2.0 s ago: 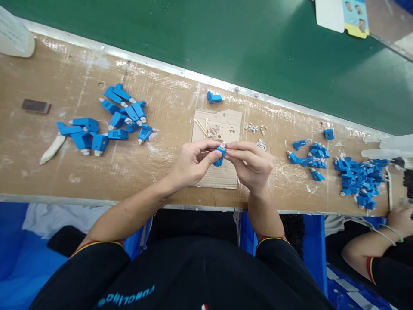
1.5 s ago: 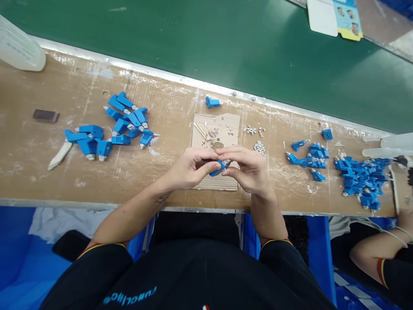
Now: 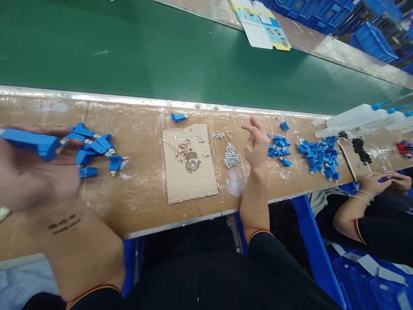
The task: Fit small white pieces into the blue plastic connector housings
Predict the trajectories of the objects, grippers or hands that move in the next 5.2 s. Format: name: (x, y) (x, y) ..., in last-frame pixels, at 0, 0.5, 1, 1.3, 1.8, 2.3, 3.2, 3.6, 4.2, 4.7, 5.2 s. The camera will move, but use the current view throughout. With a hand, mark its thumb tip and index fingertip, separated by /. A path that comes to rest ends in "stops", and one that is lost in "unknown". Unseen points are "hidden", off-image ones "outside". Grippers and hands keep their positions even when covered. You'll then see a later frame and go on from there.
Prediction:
blue connector housing: hidden (130, 152) (174, 175) (169, 174) (158, 164) (152, 158) (174, 159) (179, 164) (185, 164) (186, 165) (186, 176)
small white piece: hidden hidden hidden (187, 171) (203, 159) (198, 163) (203, 155) (195, 159) (192, 159) (191, 161) hidden
right hand: (247, 135)/(236, 127) (231, 138)/(228, 139) (192, 174)/(187, 172) (188, 174)/(183, 168) (199, 161)/(197, 162) (197, 162)/(197, 164) (199, 157)/(198, 156) (193, 160)/(190, 157) (190, 161)/(186, 159) (189, 162)/(186, 162) (188, 179)/(182, 166)

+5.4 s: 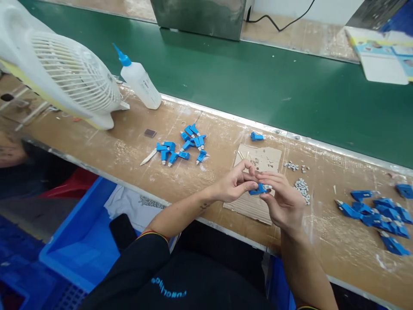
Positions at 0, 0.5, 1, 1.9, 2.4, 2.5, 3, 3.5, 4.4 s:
blue connector housing: (257, 189) (338, 176) hidden hidden hidden hidden hidden hidden hidden
blue connector housing: (201, 157) (200, 153) (208, 152) (224, 148) (224, 155) (225, 157) (244, 181) (243, 182) (244, 188)
small white piece: hidden hidden hidden hidden hidden hidden (270, 184) (261, 185) (261, 190)
left hand: (263, 187)/(252, 178) (211, 153)/(204, 152) unknown
right hand: (256, 193)/(254, 183) (338, 174)/(334, 174) (396, 194)/(384, 184) (312, 175)/(307, 170) (312, 177)/(307, 173) (313, 177)/(307, 174) (270, 188)/(286, 173) (262, 189)/(286, 171) (261, 192)/(257, 192)

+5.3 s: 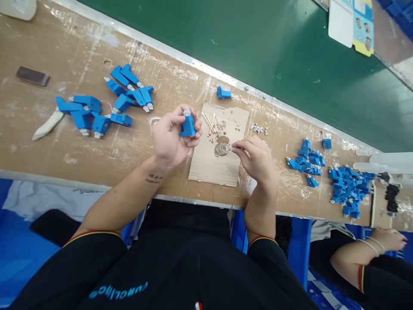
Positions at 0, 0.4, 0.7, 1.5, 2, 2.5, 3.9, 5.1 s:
blue connector housing: (188, 125) (193, 128) (195, 129) (225, 149) (226, 147) (224, 147) (223, 152) (270, 139)
small white piece: (230, 148) (228, 149) (228, 149) (244, 148) (238, 148) (236, 146) hidden hidden
left hand: (192, 108)/(192, 116) (198, 118)/(196, 120) (197, 116)/(202, 122) (231, 153)/(226, 140) (229, 148)/(229, 138) (227, 146)/(226, 136) (235, 159)/(216, 147) (179, 107)/(168, 89)
right hand: (233, 146)/(230, 149) (229, 147)/(227, 150) (229, 147)/(227, 151) (244, 148)/(241, 147) (238, 148)/(234, 146) (237, 146)/(232, 143) (227, 150)/(226, 153) (269, 144)/(281, 138)

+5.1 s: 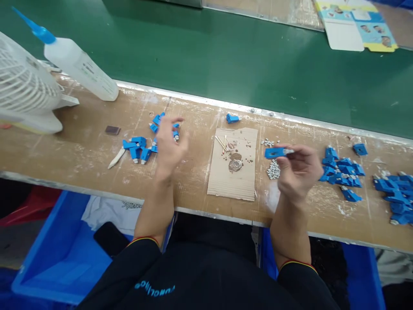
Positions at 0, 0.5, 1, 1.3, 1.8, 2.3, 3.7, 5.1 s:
blue connector housing: hidden hidden hidden (180, 139) (188, 137) (212, 155) (216, 156) (227, 154)
small white piece: hidden hidden hidden hidden hidden (243, 158) (244, 160) (252, 157)
right hand: (275, 157)/(286, 151) (331, 182)/(340, 184) (374, 182)/(369, 182) (285, 171)/(280, 168) (289, 171)/(283, 171) (243, 156)/(240, 159) (241, 162)/(240, 162) (250, 158)/(250, 156)

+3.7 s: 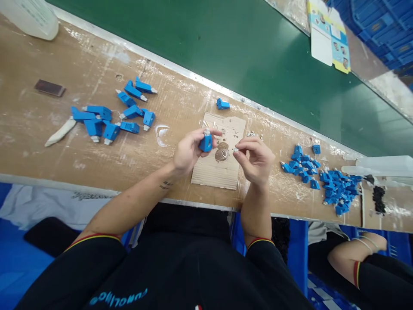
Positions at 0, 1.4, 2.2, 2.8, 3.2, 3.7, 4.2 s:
blue connector housing: (206, 142) (218, 142) (224, 154) (223, 154) (223, 154) (221, 156) (223, 159)
small white piece: (235, 150) (244, 147) (231, 152) (229, 152) (229, 152) hidden hidden
left hand: (208, 133)/(220, 138) (227, 148)/(217, 139) (229, 150)/(225, 145) (227, 150)/(224, 146) (228, 151)/(224, 147) (232, 160)/(221, 153) (231, 159)/(224, 157)
right hand: (232, 151)/(230, 151) (243, 147)/(242, 146) (230, 153)/(226, 150) (227, 153)/(226, 150) (226, 153)/(226, 151) (223, 156)/(224, 158) (227, 161)/(224, 149)

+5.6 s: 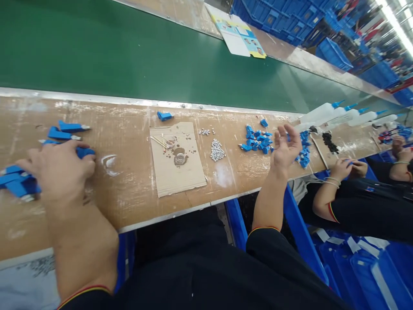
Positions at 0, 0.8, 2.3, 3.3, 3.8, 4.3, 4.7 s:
blue connector housing: (85, 153) (110, 140) (149, 163) (134, 150) (139, 157) (144, 164) (143, 161)
small white piece: hidden hidden hidden (192, 152) (178, 162) (174, 162) (178, 158)
left hand: (101, 152)/(86, 154) (123, 134)/(114, 136) (171, 163)/(165, 167) (149, 155)/(147, 147) (178, 164)/(175, 167) (176, 163)/(171, 167) (168, 160)/(160, 156)
right hand: (280, 134)/(281, 125) (223, 144)/(221, 144) (168, 164)/(166, 164) (190, 154)/(190, 153) (174, 163)/(178, 163) (172, 162)/(170, 161) (178, 158)/(174, 157)

